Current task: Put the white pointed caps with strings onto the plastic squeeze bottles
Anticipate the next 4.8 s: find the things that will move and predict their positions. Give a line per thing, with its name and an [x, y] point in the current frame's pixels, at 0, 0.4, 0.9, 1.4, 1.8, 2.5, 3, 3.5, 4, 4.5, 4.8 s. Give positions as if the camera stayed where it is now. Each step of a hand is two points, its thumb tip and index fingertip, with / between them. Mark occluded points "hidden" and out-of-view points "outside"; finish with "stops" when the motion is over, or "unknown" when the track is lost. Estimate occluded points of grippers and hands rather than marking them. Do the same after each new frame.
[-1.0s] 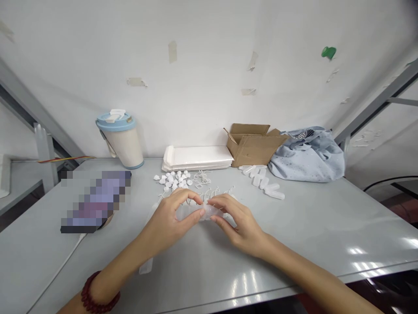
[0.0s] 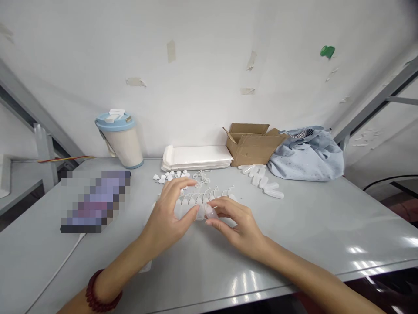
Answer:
translucent plastic squeeze bottle: [210, 212] [213, 215] [184, 246] [156, 263] [153, 257] stops
white pointed cap with string: [207, 207] [197, 214] [184, 223] [162, 238] stops
white pointed cap with string: hidden hidden hidden hidden hidden hidden [176, 184] [174, 168] [179, 180] [184, 186] [191, 190]
left hand: [194, 205]/[198, 187] [216, 223]/[216, 206] [181, 249]/[190, 225] [152, 266]/[164, 241] [150, 263]/[164, 237] [174, 192]/[178, 194] [174, 184]/[176, 187] [176, 171]/[174, 173] [181, 182]/[180, 184] [186, 187]/[184, 186] [191, 192]/[190, 189]
right hand: [208, 221]/[207, 207] [208, 214]/[213, 207] [207, 216]/[207, 216] [214, 201]/[215, 206] [217, 197]/[217, 202] [235, 178]/[235, 183] [248, 169]/[246, 174] [262, 168]/[260, 169] [255, 177]/[255, 175] [250, 181]/[254, 175] [245, 183]/[246, 179]

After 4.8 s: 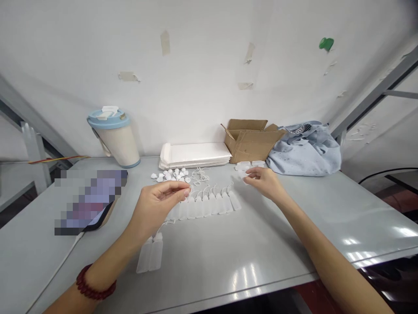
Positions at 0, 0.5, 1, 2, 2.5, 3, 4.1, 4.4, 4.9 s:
translucent plastic squeeze bottle: [244, 174] [211, 204] [209, 208] [210, 210] [211, 208] [212, 211] [209, 218] [189, 238] [167, 253]
white pointed cap with string: [189, 188] [199, 199] [200, 203] [202, 205] [202, 204] [203, 205] [194, 215] [191, 218] [171, 231]
left hand: [190, 190]/[189, 188] [197, 197]/[198, 196] [199, 198]/[201, 200] [203, 208]/[207, 219] [200, 206]/[202, 203] [206, 206]/[204, 211] [211, 220]/[216, 204] [187, 246]/[195, 224] [161, 260]/[174, 238]
right hand: [244, 179]/[244, 176] [214, 211]/[209, 204] [213, 215]/[208, 207] [214, 217]/[207, 207] [215, 214]/[208, 204] [212, 215]/[207, 204] [208, 215]/[202, 207] [214, 208]/[203, 216] [219, 197]/[210, 207]

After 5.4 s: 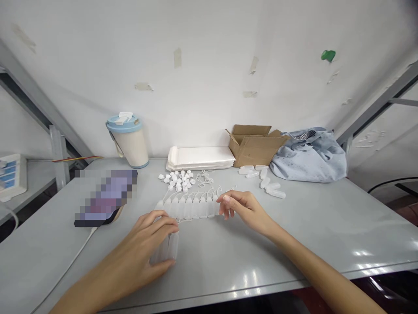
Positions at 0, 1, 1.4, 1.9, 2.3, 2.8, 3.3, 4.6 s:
translucent plastic squeeze bottle: hidden hidden hidden [250, 176] [243, 177] [249, 185] [248, 192] [215, 217]
white pointed cap with string: hidden hidden [195, 169] [177, 178] [192, 188] [195, 191] [196, 194] [212, 204]
left hand: [167, 253]/[179, 233] [201, 184]/[201, 187] [195, 168]/[195, 173] [178, 178]/[176, 178] [192, 189]/[191, 190] [192, 192]/[194, 194] [194, 195]/[196, 198] [205, 208]/[213, 210]
right hand: [224, 196]/[218, 208] [254, 172]/[249, 174] [255, 176]/[248, 174] [256, 178]/[247, 175] [246, 181]/[236, 176] [251, 189]/[247, 177] [252, 198]/[243, 186] [216, 213]/[213, 201]

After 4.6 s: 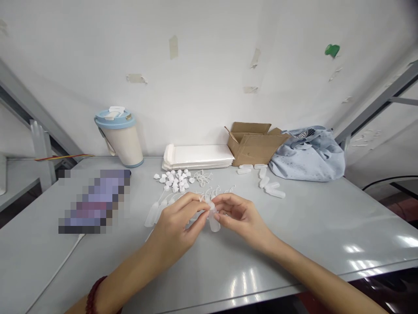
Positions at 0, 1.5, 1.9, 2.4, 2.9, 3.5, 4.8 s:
translucent plastic squeeze bottle: [214, 221] [214, 223] [194, 248] [179, 258] stops
white pointed cap with string: [211, 207] [215, 206] [197, 226] [183, 233] [182, 230] [181, 234] [181, 234]
left hand: [203, 211]/[212, 214] [215, 229]/[220, 210] [190, 253]/[200, 233] [174, 266]/[184, 244] [174, 262]/[185, 238] [195, 189]/[196, 189] [193, 163]/[193, 165]
right hand: [215, 216]/[212, 203] [218, 211]/[212, 205] [218, 211]/[214, 210] [220, 202]/[217, 206] [221, 202]/[219, 206] [242, 177]/[239, 181] [249, 178]/[236, 174]

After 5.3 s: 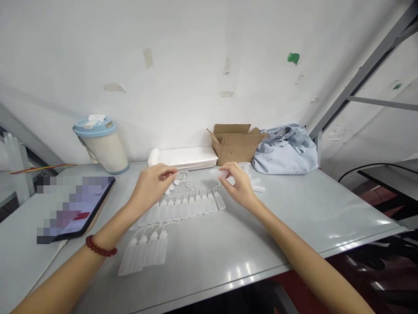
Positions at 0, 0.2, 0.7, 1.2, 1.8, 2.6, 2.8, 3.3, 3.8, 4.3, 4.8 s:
translucent plastic squeeze bottle: [218, 174] [200, 185] [192, 199] [193, 203] [193, 207] [176, 253] [171, 254] [171, 248] stops
white pointed cap with string: [177, 172] [177, 182] [185, 195] [190, 196] [194, 196] [184, 235] [181, 235] [176, 234] [171, 233] stops
left hand: [177, 174]/[179, 174] [179, 186]/[178, 184] [182, 197]/[186, 196] [183, 200]/[194, 196] [185, 206]/[196, 201] [165, 262]/[187, 239] [158, 263]/[178, 247] [158, 258]/[175, 247] [176, 239]/[174, 232] [175, 183]/[182, 185] [175, 176]/[181, 176]
right hand: [222, 176]/[218, 172] [207, 192]/[213, 191] [196, 207]/[201, 202] [195, 213]/[190, 191] [195, 209]/[193, 196] [201, 198]/[201, 208] [204, 193]/[204, 204] [203, 195]/[204, 206] [208, 186]/[209, 197] [230, 173]/[224, 171] [232, 173]/[224, 162]

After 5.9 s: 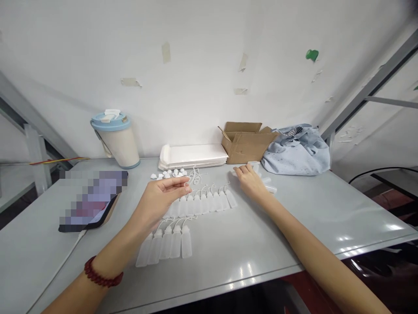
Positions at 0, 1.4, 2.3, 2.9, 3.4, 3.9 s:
translucent plastic squeeze bottle: [235, 172] [211, 200] [211, 200] [211, 199] [213, 197] [209, 219]
white pointed cap with string: [190, 184] [205, 201] [204, 200] [207, 199] [210, 195] [211, 209]
left hand: [192, 186]/[189, 179] [206, 199]/[207, 197] [209, 203]/[208, 202] [209, 201]/[211, 205] [208, 208]/[209, 197] [206, 234]/[213, 218]
right hand: [244, 177]/[233, 172] [212, 212]/[206, 196] [212, 212]/[208, 200] [209, 213]/[208, 198] [209, 208]/[211, 198] [210, 228]/[211, 218]

